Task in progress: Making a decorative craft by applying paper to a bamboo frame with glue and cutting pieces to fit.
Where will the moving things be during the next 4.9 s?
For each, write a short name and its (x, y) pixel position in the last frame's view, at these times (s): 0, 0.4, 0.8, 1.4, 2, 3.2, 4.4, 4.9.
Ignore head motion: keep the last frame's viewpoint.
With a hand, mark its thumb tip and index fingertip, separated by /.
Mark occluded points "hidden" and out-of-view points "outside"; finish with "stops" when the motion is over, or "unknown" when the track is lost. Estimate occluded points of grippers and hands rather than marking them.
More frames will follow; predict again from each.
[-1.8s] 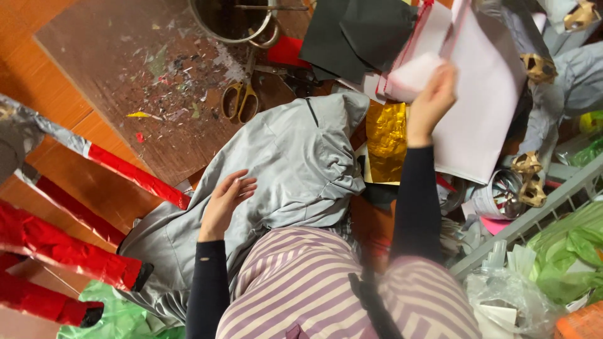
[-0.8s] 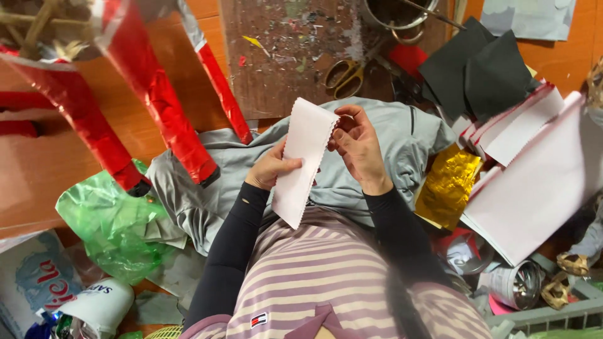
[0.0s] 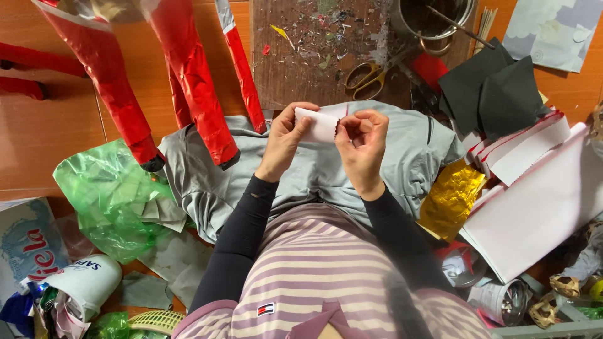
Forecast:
stack of red-and-white paper strips: (318, 124) (317, 127) (302, 126) (295, 142) (296, 111) (313, 133) (323, 130) (308, 127)
gold-handled scissors: (375, 75) (375, 75) (375, 75) (383, 66) (353, 157) (349, 169) (359, 121) (319, 184)
left hand: (311, 119)/(316, 109) (305, 110)/(305, 109) (290, 111)/(300, 99) (286, 122)/(290, 104) (291, 115)/(291, 95) (309, 136)/(317, 114) (319, 135)/(317, 100) (297, 105)/(321, 101)
right hand: (339, 129)/(359, 114) (344, 113)/(344, 97) (303, 127)/(311, 91) (366, 72)/(403, 51) (346, 169)/(341, 157) (363, 163)/(338, 174) (338, 133)/(349, 111) (325, 182)/(319, 169)

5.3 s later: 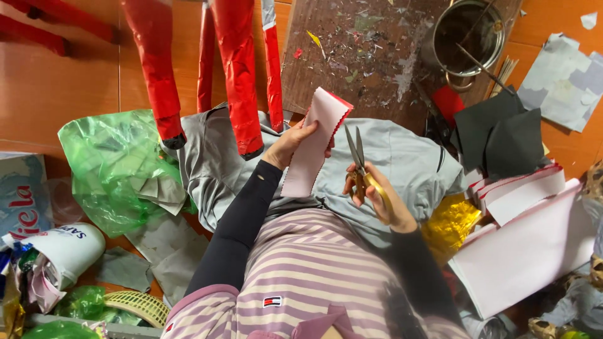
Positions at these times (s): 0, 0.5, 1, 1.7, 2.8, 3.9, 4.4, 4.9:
stack of red-and-white paper strips: (316, 139) (324, 144) (323, 147) (312, 124) (358, 63) stops
gold-handled scissors: (362, 171) (368, 171) (362, 171) (407, 89) (419, 97) stops
glue brush stick: (484, 69) (484, 69) (484, 69) (484, 69) (468, 65) (332, 77) (333, 145) (335, 60)
left hand: (315, 124)/(327, 123) (321, 137)/(333, 137) (322, 143)/(333, 144) (316, 106)/(327, 115) (327, 95)/(325, 92) (313, 113)/(322, 113) (316, 115)/(325, 114) (318, 124)/(317, 113)
right hand: (374, 189)/(348, 170) (394, 174)/(351, 173) (383, 161)/(349, 169) (402, 95)/(423, 80) (466, 103)/(476, 85) (350, 111)/(346, 92) (346, 172)/(344, 163) (348, 100)/(341, 78)

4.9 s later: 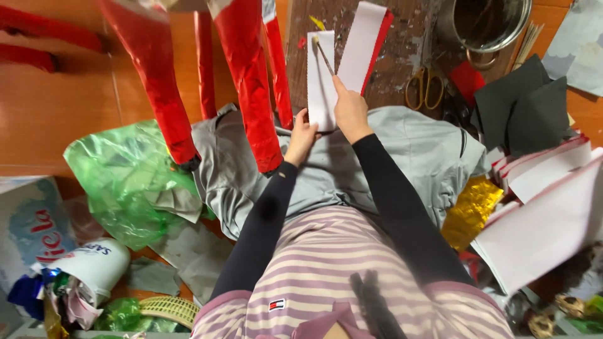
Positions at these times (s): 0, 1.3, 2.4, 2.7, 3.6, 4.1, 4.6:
glue brush stick: (326, 59) (464, 76) (464, 76) (464, 76) (464, 76) (486, 41) (477, 57)
red paper strip with white back: (320, 80) (187, 75) (174, 12) (184, 12) (209, 15) stops
left hand: (316, 123)/(314, 111) (114, 107)/(110, 105) outside outside (85, 8)/outside (355, 139)/(352, 116) (343, 102)/(334, 100)
right hand: (344, 96)/(335, 74) (295, 41)/(284, 27) outside outside (272, 10)/outside (476, 61)/(479, 47) (464, 86)/(469, 73)

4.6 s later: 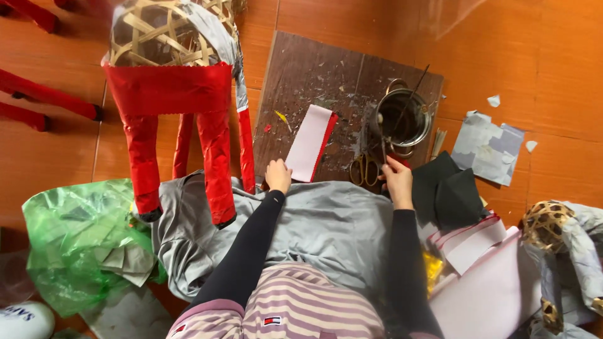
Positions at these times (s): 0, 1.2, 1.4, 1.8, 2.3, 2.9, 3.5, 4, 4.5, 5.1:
glue brush stick: (383, 141) (310, 141) (301, 180) (308, 198) (400, 131) (404, 137) (408, 143) stops
red paper strip with white back: hidden (299, 148) (294, 147) (298, 145) (304, 156) (312, 194) (191, 46) (185, 53) (181, 55) (191, 54)
left hand: (291, 170)/(284, 167) (300, 185)/(295, 170) (296, 182)/(295, 172) (285, 162)/(293, 161) (288, 159)/(302, 157) (301, 199)/(295, 185) (83, 46)/(40, 18) (106, 58)/(102, 32) (113, 62)/(135, 45) (128, 71)/(151, 61)
right hand: (382, 163)/(385, 154) (322, 166)/(318, 153) (320, 208)/(313, 196) (322, 228)/(318, 211) (396, 163)/(404, 142) (332, 192)/(318, 191) (278, 43)/(277, 72) (239, 55)/(256, 30) (241, 66)/(235, 36) (245, 65)/(243, 38)

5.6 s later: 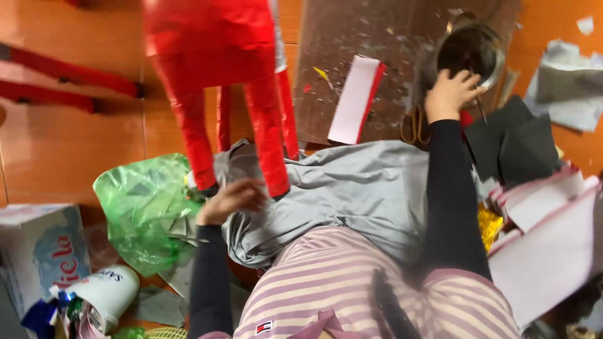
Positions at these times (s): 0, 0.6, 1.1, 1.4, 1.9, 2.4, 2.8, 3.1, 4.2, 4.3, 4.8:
glue brush stick: (477, 99) (478, 79) (462, 80) (408, 86) (377, 88) (375, 156) (372, 97) (368, 83) (459, 77) stops
red paper strip with white back: hidden hidden (368, 100) (366, 96) (353, 100) (351, 97) (352, 100) (355, 102) (370, 107) (344, 90) outside
left hand: (252, 193)/(261, 185) (358, 123)/(342, 115) (349, 128)/(341, 121) (348, 128)/(339, 125) (349, 132)/(353, 127) (342, 125)/(347, 124) (341, 124)/(347, 125) (342, 146)/(347, 133) (343, 127)/(343, 120) (302, 113)/(297, 110) (165, 5)/outside
right hand: (430, 90)/(448, 72) (463, 111)/(467, 112) (450, 107)/(436, 108) (413, 118)/(407, 104) (383, 122)/(377, 104) (387, 184)/(381, 171) (381, 129)/(374, 114) (373, 114)/(368, 97) (392, 91)/(388, 82) (393, 69)/(387, 61) outside/(329, 4)

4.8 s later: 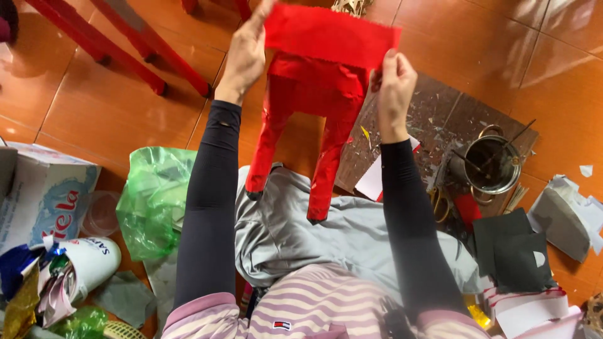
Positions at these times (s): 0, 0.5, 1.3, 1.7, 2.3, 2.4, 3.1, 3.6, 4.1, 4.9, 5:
glue brush stick: (467, 162) (467, 162) (467, 162) (467, 162) (467, 162) (467, 162) (467, 162) (467, 162) (467, 162) (509, 193) (509, 196)
paper-covered bamboo horse frame: (318, 73) (318, 73) (318, 73) (326, 66) (292, 100) (289, 109) (293, 108) (292, 118) (309, 92) stops
left hand: (262, 26)/outside (282, 48)/(292, 32) (279, 49)/(295, 43) (272, 147)/(267, 112) (255, 139)/(263, 129) (263, 134)/(270, 125) (270, 127)/(275, 118) (252, 144)/(257, 137) (345, 194)/(342, 188) (340, 183)/(336, 180) (339, 183)/(335, 180)
right hand: (392, 51)/(383, 73) (373, 67)/(397, 42) (366, 77)/(369, 48) (331, 183)/(332, 150) (305, 176)/(311, 160) (306, 159)/(309, 149) (298, 161)/(298, 155) (317, 172)/(329, 151) (345, 214)/(347, 204) (480, 195)/(466, 192) (476, 212)/(474, 205)

